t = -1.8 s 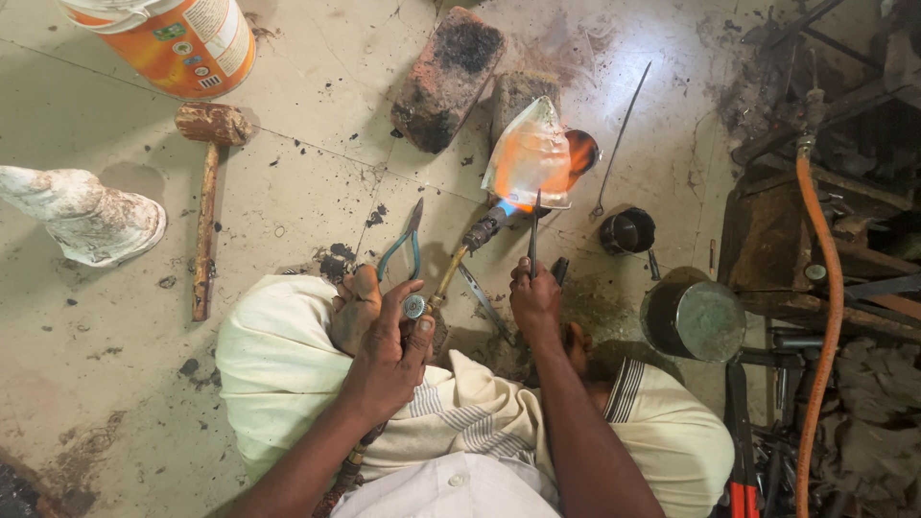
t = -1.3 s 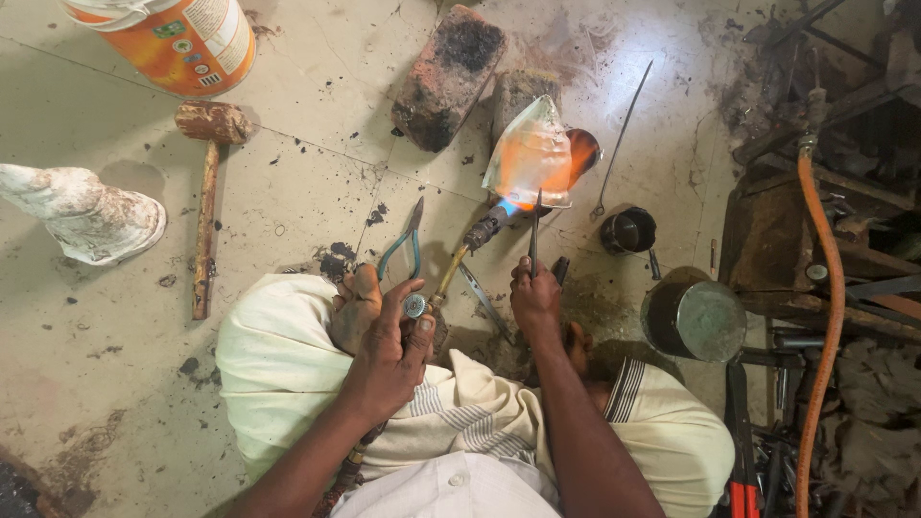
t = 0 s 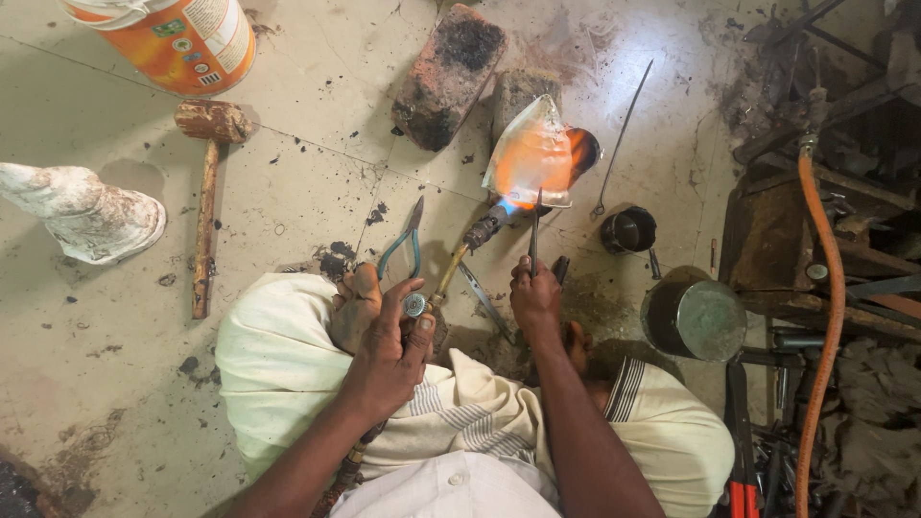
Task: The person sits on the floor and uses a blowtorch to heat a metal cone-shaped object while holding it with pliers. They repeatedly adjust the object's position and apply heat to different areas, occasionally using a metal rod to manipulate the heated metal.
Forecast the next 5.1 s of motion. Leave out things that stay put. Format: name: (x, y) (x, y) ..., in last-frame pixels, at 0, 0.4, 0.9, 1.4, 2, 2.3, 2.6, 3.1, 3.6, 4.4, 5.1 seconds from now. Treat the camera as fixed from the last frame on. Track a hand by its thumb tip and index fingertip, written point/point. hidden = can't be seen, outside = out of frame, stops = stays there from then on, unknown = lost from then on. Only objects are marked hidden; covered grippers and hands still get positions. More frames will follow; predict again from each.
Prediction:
silver metal cone-shaped piece: (531, 155) (531, 155) (532, 155) (531, 154) (534, 153) (542, 149) stops
left hand: (433, 319)/(423, 281) (433, 319)/(422, 281) (433, 319)/(423, 281) (432, 319)/(423, 283) (430, 325)/(416, 290) (429, 331)/(421, 295) (430, 335)/(423, 294) (430, 337)/(415, 290) stops

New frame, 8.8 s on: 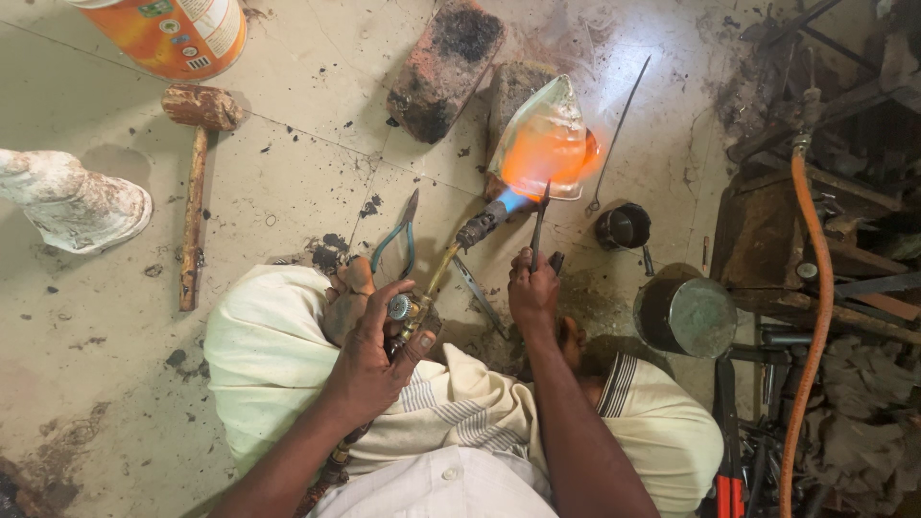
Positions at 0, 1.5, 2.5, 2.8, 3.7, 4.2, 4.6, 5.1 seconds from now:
brass gas blowtorch: (422, 309) (334, 242) (363, 177) stops
silver metal cone-shaped piece: (543, 142) (548, 142) (524, 153) (522, 155) (527, 156) (520, 154) (557, 137) (535, 80)
long dark metal tongs: (537, 232) (543, 236) (524, 238) (520, 239) (513, 243) (506, 243) (519, 216) (487, 159)
blue-handled pliers: (403, 224) (403, 224) (403, 224) (403, 224) (403, 224) (403, 224) (403, 224) (445, 240)
left hand: (432, 336)/(409, 282) (322, 205)/(334, 200) (367, 145)/(359, 125) (353, 150)/(300, 101) (524, 274)/(515, 275) (515, 275)/(502, 275) (514, 248)/(499, 257) (474, 196)/(465, 217)
right hand: (526, 247)/(515, 267) (529, 253)/(515, 271) (515, 261)/(510, 271) (513, 267)/(510, 268) (491, 284)/(534, 254) (475, 309)/(530, 258) (488, 348)/(527, 258) (449, 270)/(454, 254)

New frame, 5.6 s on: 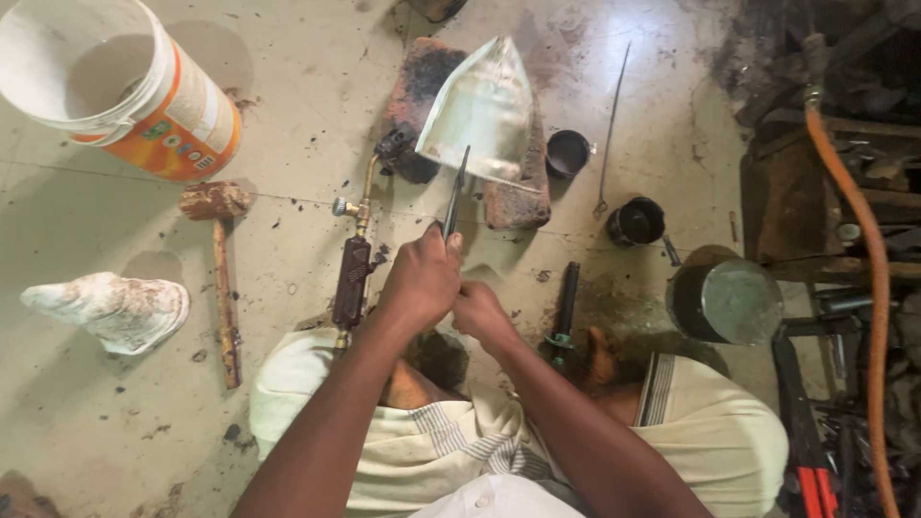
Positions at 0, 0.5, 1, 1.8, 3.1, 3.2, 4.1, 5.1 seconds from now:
silver metal cone-shaped piece: (481, 115) (500, 177) (499, 193) (502, 199) stops
long dark metal tongs: (455, 197) (476, 251) (481, 265) (486, 269) (485, 285) stops
blue-handled pliers: (495, 283) (543, 290) (543, 286) (547, 287) (562, 273) stops
left hand: (455, 237)/(444, 250) (485, 275)/(488, 296) (491, 288)/(494, 306) (497, 290)/(499, 312) (493, 289)/(499, 286) (492, 289)/(500, 289) stops
right hand: (439, 289)/(444, 298) (552, 314)/(534, 294) (554, 300)/(531, 296) (556, 297)/(538, 299) (578, 279)/(573, 295) (579, 279)/(574, 296) (581, 266)/(577, 279) (582, 273)/(575, 286)

